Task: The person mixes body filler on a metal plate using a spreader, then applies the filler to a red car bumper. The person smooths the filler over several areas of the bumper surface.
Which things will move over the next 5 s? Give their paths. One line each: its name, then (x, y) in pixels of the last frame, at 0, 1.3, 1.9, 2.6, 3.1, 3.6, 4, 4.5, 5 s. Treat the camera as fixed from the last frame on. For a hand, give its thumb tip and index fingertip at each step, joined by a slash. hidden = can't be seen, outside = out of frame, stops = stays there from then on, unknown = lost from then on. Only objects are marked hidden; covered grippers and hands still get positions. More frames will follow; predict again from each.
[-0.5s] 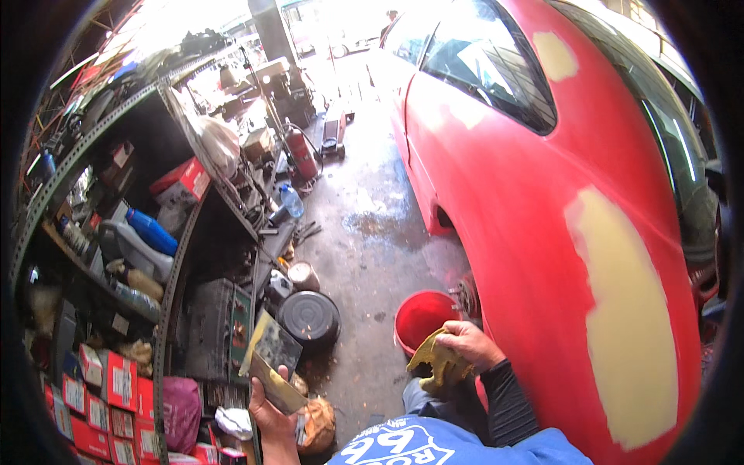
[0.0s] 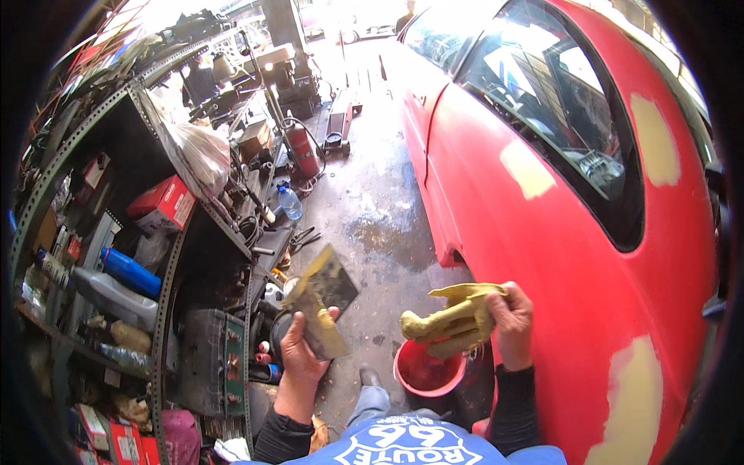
metal filler plate with spreader: (321, 300) (309, 181) (334, 125) (331, 104) (342, 101) (333, 88) (324, 75) (317, 64) (328, 57)
yellow rag: (456, 319) (476, 250) (443, 183) (402, 84) (411, 95) (412, 97) (418, 104) (384, 66) (383, 62)
left hand: (293, 315)/(313, 300) (289, 185)/(302, 181) (317, 125)/(329, 125) (320, 104)/(328, 106) (333, 99)/(341, 102) (323, 87)/(331, 87) (314, 73)/(319, 74) (310, 64)/(313, 64) (320, 56)/(324, 57)
right hand: (492, 292)/(489, 300) (525, 220)/(526, 226) (463, 160)/(472, 175) (421, 71)/(421, 75) (431, 76)/(433, 77) (433, 75)/(436, 77) (441, 78)/(445, 78) (395, 55)/(398, 61) (388, 61)/(390, 62)

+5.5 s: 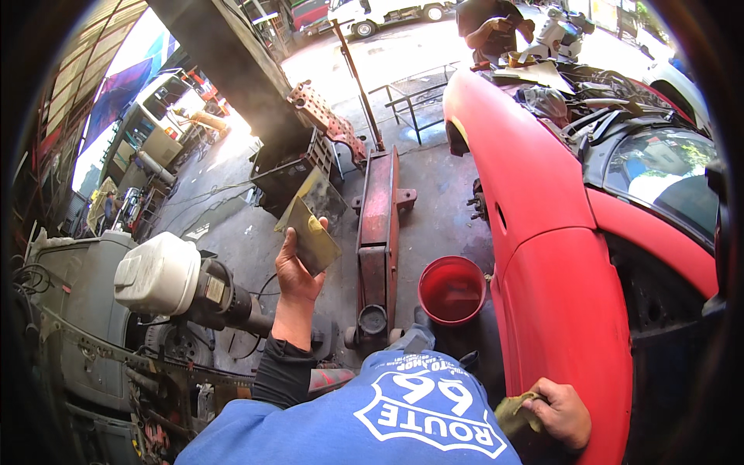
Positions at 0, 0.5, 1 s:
metal filler plate with spreader: (312, 219) (315, 192) (308, 193)
yellow rag: (516, 414) (479, 263) (463, 269)
left hand: (287, 229)/(304, 216) (295, 201)/(306, 192) (289, 202)/(299, 195)
right hand: (525, 404)/(530, 404) (498, 266)/(500, 270) (459, 301)/(463, 299)

